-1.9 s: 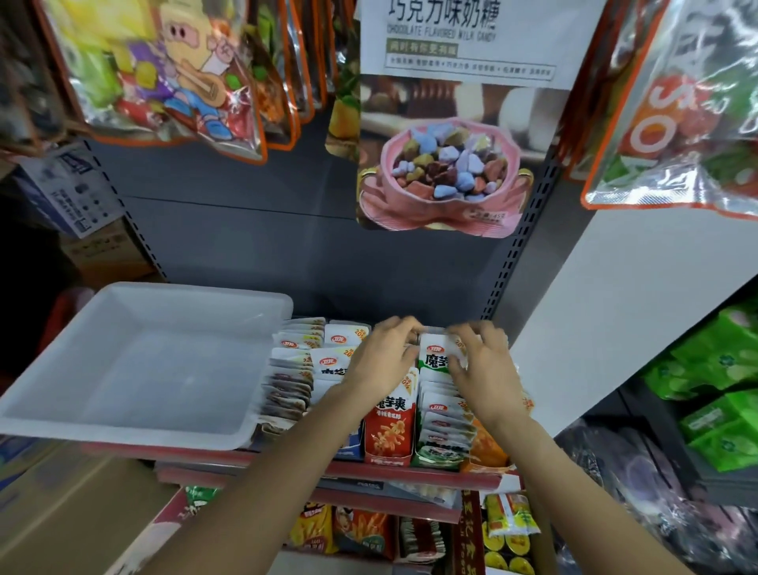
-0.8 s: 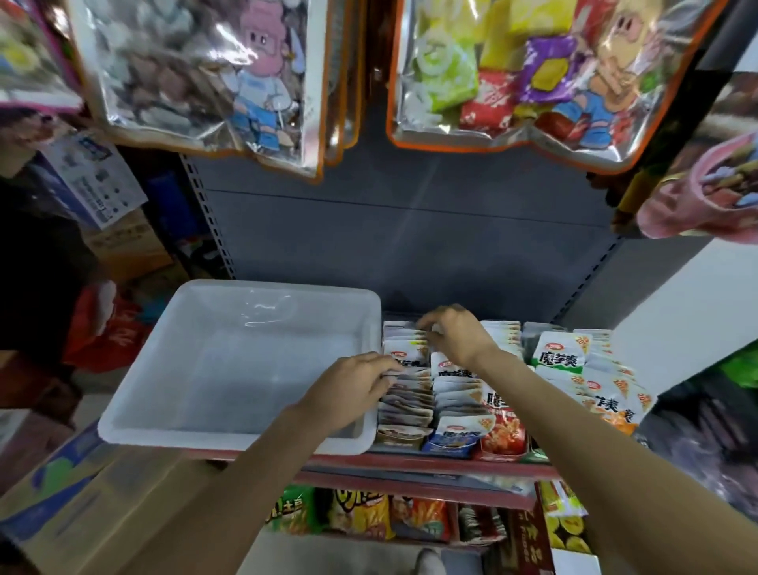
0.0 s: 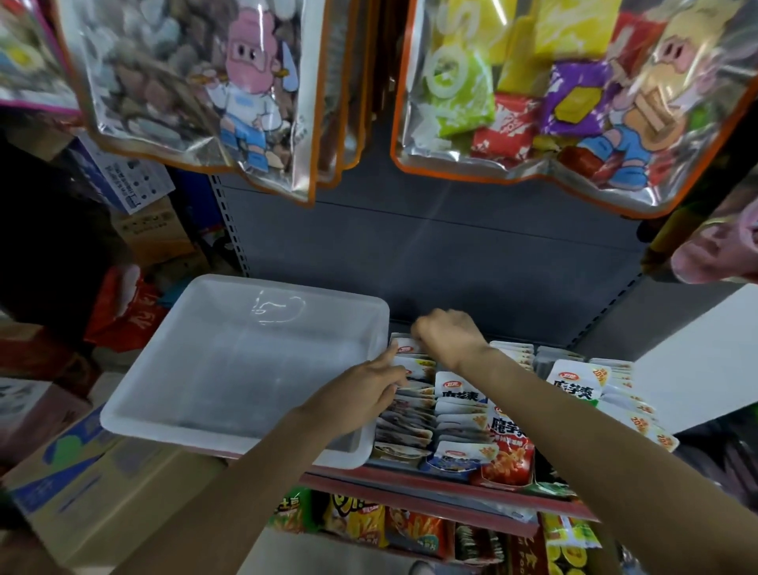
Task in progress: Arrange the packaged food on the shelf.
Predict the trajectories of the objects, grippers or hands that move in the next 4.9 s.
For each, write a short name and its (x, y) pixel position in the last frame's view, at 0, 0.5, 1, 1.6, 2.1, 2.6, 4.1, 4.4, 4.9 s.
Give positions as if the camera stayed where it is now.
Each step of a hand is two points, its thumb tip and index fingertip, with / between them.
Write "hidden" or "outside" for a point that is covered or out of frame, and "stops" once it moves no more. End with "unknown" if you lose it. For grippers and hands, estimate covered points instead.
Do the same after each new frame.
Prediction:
stack of brown-and-white snack packets: (409, 401) (409, 397) (407, 393) (407, 399) (408, 398) (409, 403) (408, 440) stops
left hand: (396, 383)/(396, 389) (394, 382)/(401, 377) (390, 358)/(393, 361) (403, 381)/(404, 372) (397, 378)/(399, 376) (407, 420)/(408, 379) (450, 374)/(454, 341) (451, 378)/(454, 323) (458, 385)/(465, 366)
right hand: (432, 332)/(423, 333) (406, 345)/(424, 345) (415, 354)/(411, 328) (427, 346)/(427, 332) (419, 362)/(414, 315) (419, 371)/(409, 354) (490, 366)/(482, 336) (486, 353)/(477, 351) (495, 346)/(479, 345)

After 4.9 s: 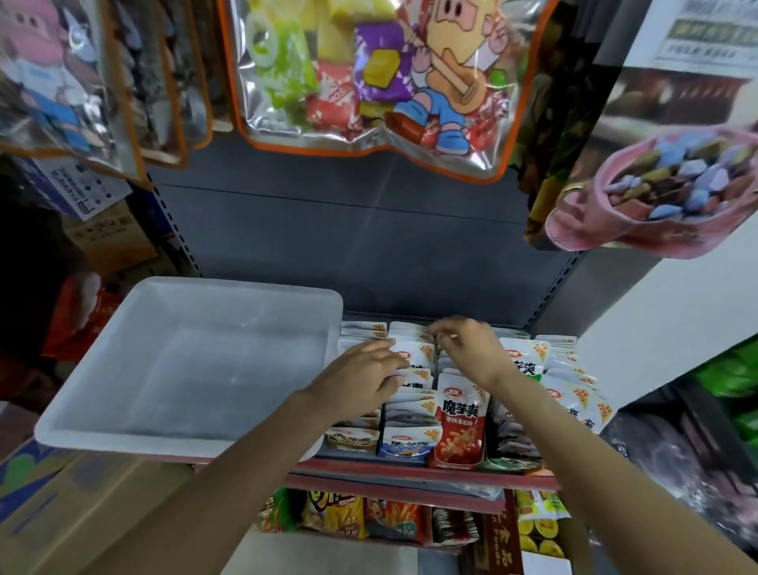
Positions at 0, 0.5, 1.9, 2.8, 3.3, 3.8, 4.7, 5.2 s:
left hand: (404, 370)/(412, 351) (403, 372)/(407, 366) (399, 369)/(404, 359) (395, 376)/(404, 369) (391, 376)/(396, 376) (393, 375)/(397, 376) (395, 371)/(400, 362) (395, 375)/(399, 364)
right hand: (440, 330)/(426, 330) (432, 353)/(427, 356) (443, 368)/(428, 349) (428, 343)/(425, 337) (439, 364)/(428, 340) (430, 359)/(428, 347) (438, 361)/(431, 360) (425, 361)/(429, 350)

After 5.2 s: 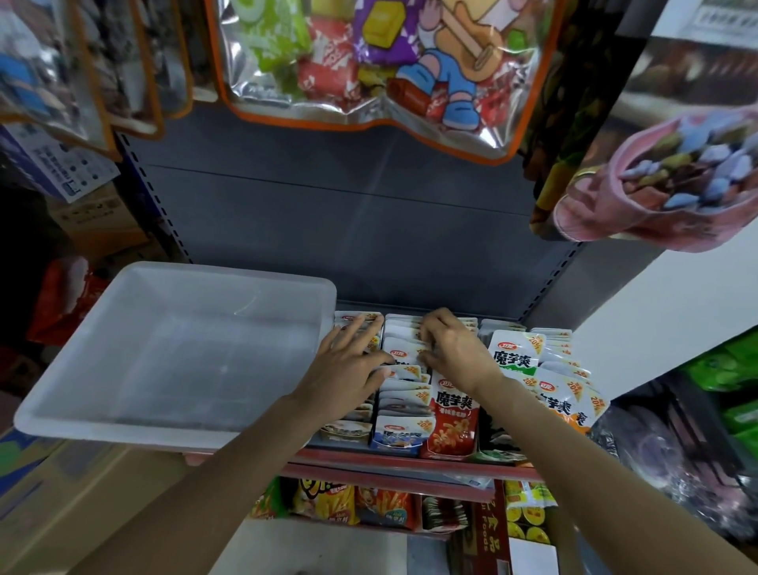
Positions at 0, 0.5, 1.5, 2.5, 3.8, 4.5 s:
left hand: (389, 366)/(394, 354) (383, 369)/(385, 367) (375, 377)/(398, 368) (375, 395)/(397, 386) (398, 369)/(399, 357) (407, 433)/(408, 373)
right hand: (419, 352)/(424, 341) (418, 347)/(418, 346) (426, 347)/(427, 339) (417, 365)/(414, 359) (401, 378)/(405, 372) (413, 367)/(407, 357)

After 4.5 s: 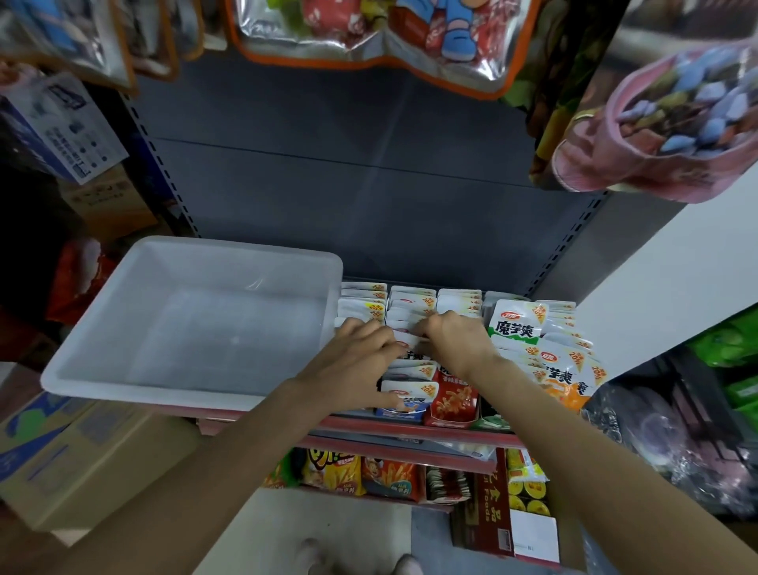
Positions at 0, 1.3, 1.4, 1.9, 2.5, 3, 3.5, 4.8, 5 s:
left hand: (410, 395)/(411, 341) (367, 402)/(400, 377) (369, 405)/(400, 381) (359, 419)/(383, 402) (369, 404)/(397, 341) (416, 387)/(408, 304) (410, 382)/(400, 308) (371, 328)/(365, 280) (371, 332)/(370, 283)
right hand: (417, 336)/(411, 327) (422, 381)/(419, 347) (423, 376)/(416, 353) (427, 360)/(426, 356) (447, 370)/(426, 322) (435, 304)/(428, 270) (410, 286)/(399, 283) (415, 322)/(419, 291) (404, 328)/(409, 299)

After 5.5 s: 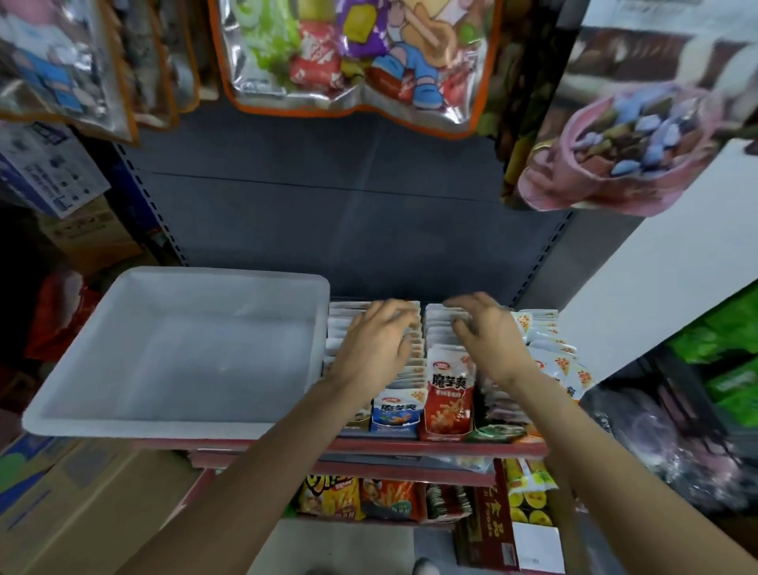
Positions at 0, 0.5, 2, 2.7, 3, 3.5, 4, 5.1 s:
stack of red-and-white snack packets: (448, 373) (461, 366) (463, 369) (463, 371) (463, 372) (468, 374) (466, 376) (462, 362)
left hand: (404, 332)/(417, 312) (456, 364)/(443, 300) (455, 340)/(446, 316) (464, 396)/(451, 344) (461, 395)/(447, 345) (450, 399)/(447, 341) (434, 401)/(444, 351) (443, 403)/(436, 372)
right hand: (458, 318)/(446, 302) (467, 298)/(454, 300) (457, 314)/(447, 315) (465, 308)/(458, 315) (459, 320)/(449, 315) (475, 337)/(456, 336) (481, 330)/(474, 338) (473, 344)/(466, 342)

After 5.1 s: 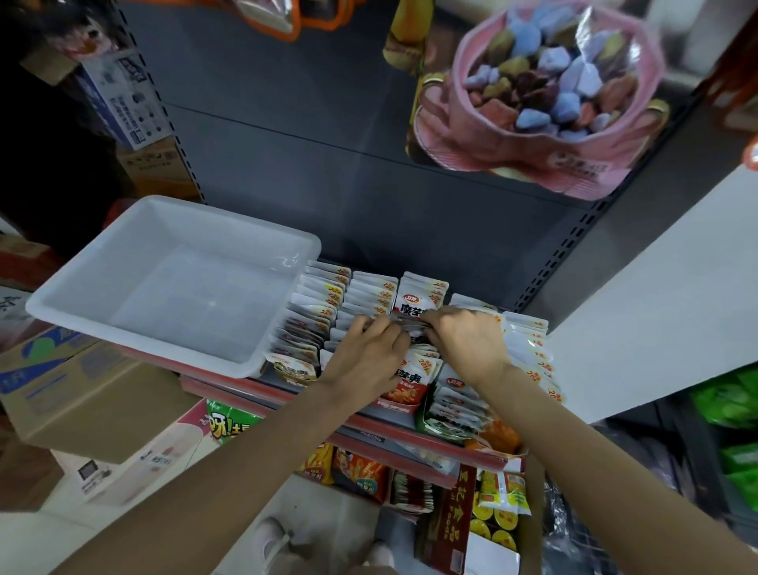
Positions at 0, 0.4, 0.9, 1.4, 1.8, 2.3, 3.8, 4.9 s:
left hand: (390, 385)/(391, 352) (390, 392)/(391, 356) (388, 379)/(401, 336) (396, 382)/(395, 341) (380, 378)/(383, 351) (374, 403)/(387, 390) (408, 343)/(413, 295) (384, 310)/(397, 271)
right hand: (441, 335)/(434, 331) (463, 336)/(449, 327) (428, 333)/(421, 329) (421, 335)/(423, 341) (406, 358)/(423, 344) (406, 363)/(418, 340) (431, 300)/(433, 273) (416, 323)/(410, 307)

